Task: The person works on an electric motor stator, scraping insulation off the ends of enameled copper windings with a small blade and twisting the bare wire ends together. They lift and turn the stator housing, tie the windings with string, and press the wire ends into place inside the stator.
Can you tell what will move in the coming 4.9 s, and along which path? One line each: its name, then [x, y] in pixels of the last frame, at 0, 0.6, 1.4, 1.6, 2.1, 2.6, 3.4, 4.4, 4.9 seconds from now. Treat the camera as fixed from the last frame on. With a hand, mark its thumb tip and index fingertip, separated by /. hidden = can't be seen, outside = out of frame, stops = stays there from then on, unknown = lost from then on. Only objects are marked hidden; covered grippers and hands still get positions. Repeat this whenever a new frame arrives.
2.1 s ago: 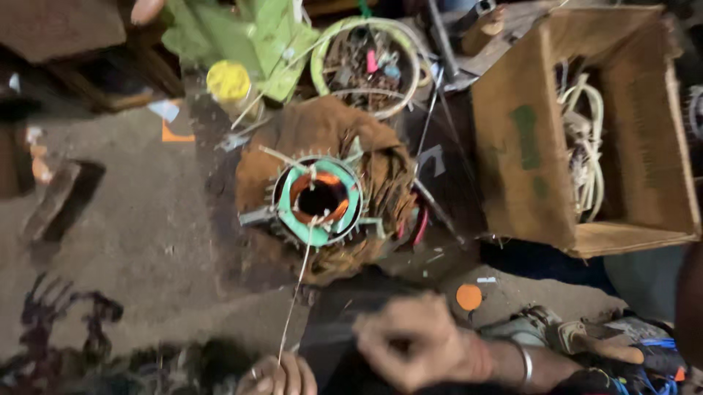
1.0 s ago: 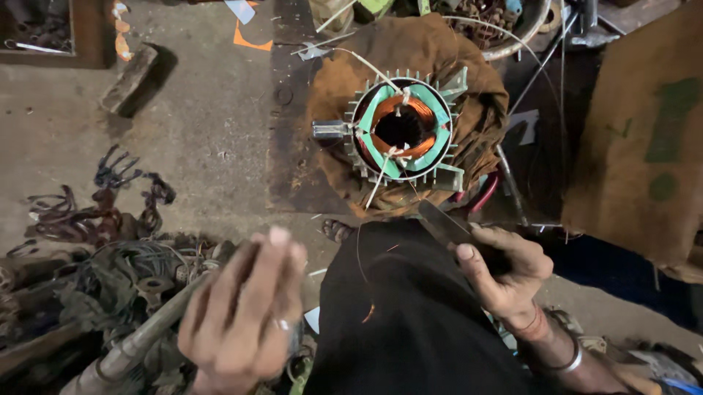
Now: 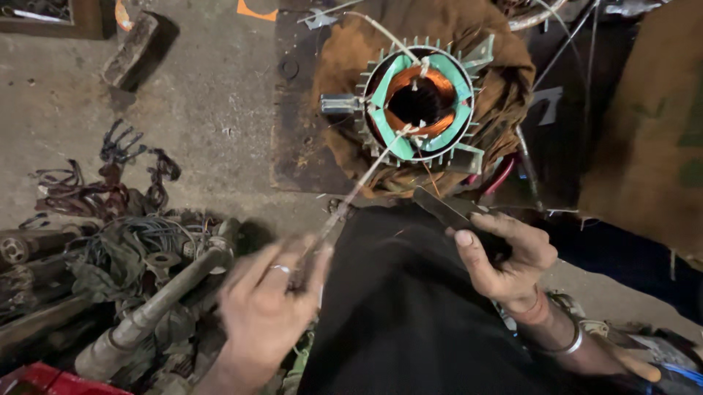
small flat metal blade: [444, 213] [399, 239] [410, 215] [410, 247] [426, 232] [395, 267] [388, 257] [399, 226] [378, 270]
left hand: [320, 247]/[307, 236] [347, 285]/[356, 291] [340, 281]/[346, 282] [330, 291]/[334, 304] [306, 194]/[296, 183] [339, 252]/[354, 266] [337, 252]/[346, 262] [329, 245]/[332, 263] [319, 265]/[321, 293]
right hand: [462, 233]/[469, 220] [423, 247]/[426, 239] [434, 244]/[437, 230] [444, 258]/[450, 240] [448, 253]/[453, 238] [428, 264]/[427, 251] [425, 249]/[429, 238] [432, 241]/[433, 224] [428, 269]/[432, 256]

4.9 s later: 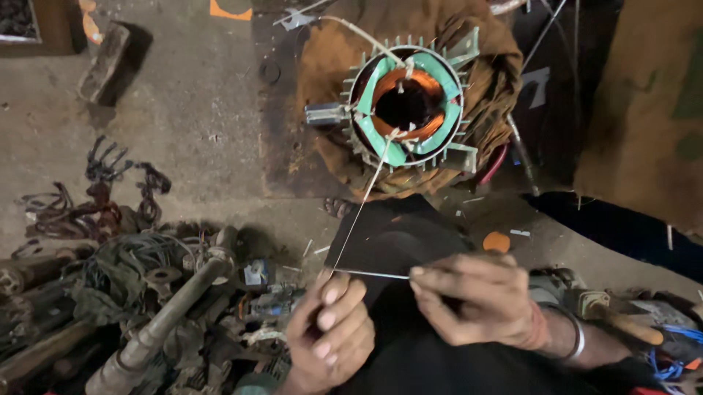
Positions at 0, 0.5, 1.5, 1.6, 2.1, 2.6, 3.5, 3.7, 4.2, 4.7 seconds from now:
green finned motor stator with copper windings: [406, 106] [406, 106] [417, 118] [417, 113] [413, 146] [376, 118] [397, 120] [403, 129] [402, 135] [393, 149]
small flat metal blade: [382, 275] [522, 122] hidden hidden hidden hidden hidden hidden hidden hidden
left hand: [321, 276]/[327, 305] [272, 173]/[245, 159] [382, 241]/[328, 178] [358, 226]/[326, 146] [367, 200]/[356, 144] [399, 254]/[356, 179] [455, 225]/[370, 146] [448, 239]/[371, 162] [425, 264]/[370, 179] [415, 242]/[347, 188]
right hand: [432, 270]/[435, 256] [525, 136]/[540, 113] [482, 88]/[468, 67] [496, 92]/[476, 70] [503, 186]/[475, 164] [507, 158]/[442, 137] [477, 205]/[486, 181] [476, 208]/[481, 189] [466, 209]/[474, 187] [458, 221]/[466, 198]

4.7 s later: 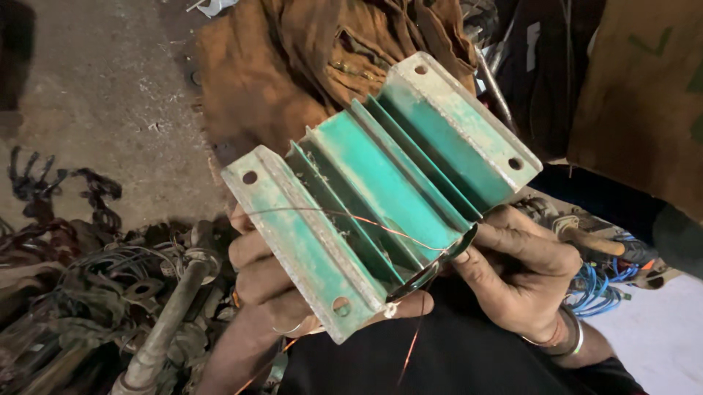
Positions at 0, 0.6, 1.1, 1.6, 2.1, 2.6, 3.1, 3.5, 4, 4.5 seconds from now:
green finned motor stator with copper windings: [381, 195] [400, 191] [386, 195] [396, 196] [419, 181] [389, 182] [386, 186] [386, 186] [391, 188] [368, 190]
left hand: [423, 298]/[341, 284] [463, 294]/[352, 287] [417, 296]/[376, 272] [432, 290]/[371, 274] [403, 262]/[362, 267] [415, 276]/[356, 278] [442, 280]/[402, 244] [434, 281]/[371, 254] [436, 291]/[369, 304] [407, 291]/[320, 254]
right hand: [461, 249]/[467, 222] [477, 255]/[475, 233] [452, 271]/[439, 249] [458, 272]/[444, 255] [467, 268]/[461, 257] [449, 284]/[430, 256] [447, 260]/[417, 249] [448, 264]/[418, 255] [446, 270]/[421, 255] [445, 261]/[443, 246]

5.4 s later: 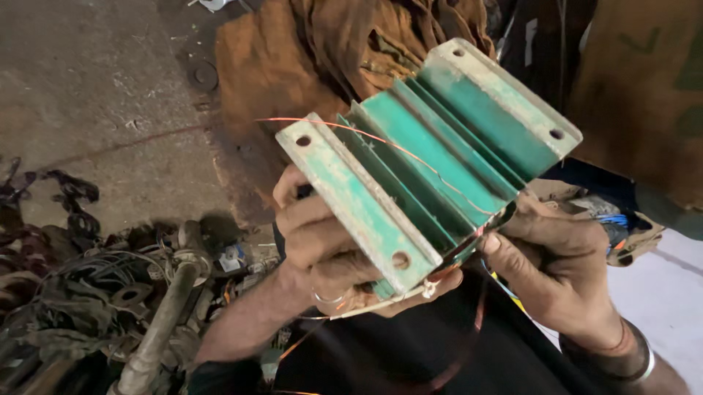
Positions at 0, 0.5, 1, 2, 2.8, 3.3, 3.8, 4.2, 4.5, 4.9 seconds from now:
green finned motor stator with copper windings: [423, 173] [426, 170] [431, 173] [400, 171] [380, 165] [410, 195] [406, 166] [420, 156] [427, 158] [427, 158]
left hand: [456, 275]/[432, 239] [459, 277]/[436, 243] [450, 278]/[437, 233] [421, 278]/[333, 233] [366, 253]/[295, 216] [404, 256]/[390, 261] [394, 247]/[333, 145] [397, 242]/[320, 132] [394, 281]/[289, 183] [285, 271]/[312, 246]
right hand: [487, 242]/[480, 227] [493, 249]/[483, 227] [483, 248]/[484, 238] [504, 252]/[520, 151] [450, 247]/[463, 151] [446, 276]/[485, 183] [447, 225]/[457, 154] [504, 191]/[474, 163] [476, 245]/[470, 215] [534, 197]/[550, 168]

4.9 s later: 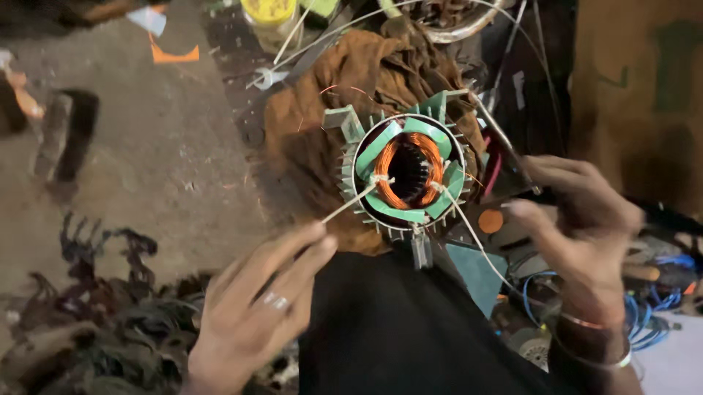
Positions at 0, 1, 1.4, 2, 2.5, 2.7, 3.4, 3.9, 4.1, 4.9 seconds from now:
left hand: [306, 277]/[326, 249] [429, 237]/[443, 223] [427, 240]/[436, 225] [420, 247]/[440, 225] [426, 246]/[448, 216] [428, 247]/[463, 194] [400, 243]/[427, 224] [416, 235]/[436, 210] [430, 213]/[453, 181] [431, 196]/[451, 132]
right hand: [518, 207]/[531, 183] [472, 248]/[466, 226] [448, 253]/[437, 246] [430, 249]/[445, 236] [434, 251]/[445, 237] [438, 251]/[445, 237] [435, 246]/[431, 247] [434, 248]/[433, 251] [434, 255]/[430, 249] [429, 250]/[425, 243]

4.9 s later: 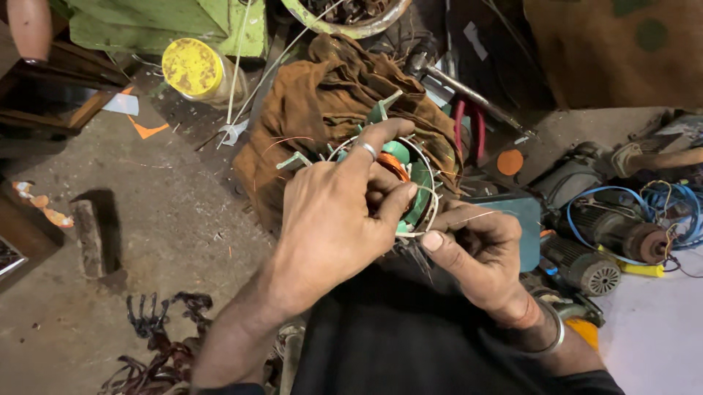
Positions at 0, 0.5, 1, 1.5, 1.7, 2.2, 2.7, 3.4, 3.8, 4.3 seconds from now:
left hand: [407, 194]/[400, 128] [428, 226]/[429, 190] [427, 228]/[445, 168] [426, 234]/[447, 168] [428, 237]/[446, 171] [432, 239]/[448, 164] [431, 237]/[446, 169] [428, 240]/[446, 182] [429, 239]/[446, 179] [434, 241]/[449, 163]
right hand: [429, 240]/[424, 233] [435, 237]/[431, 228] [445, 227]/[436, 221] [437, 236]/[443, 223] stops

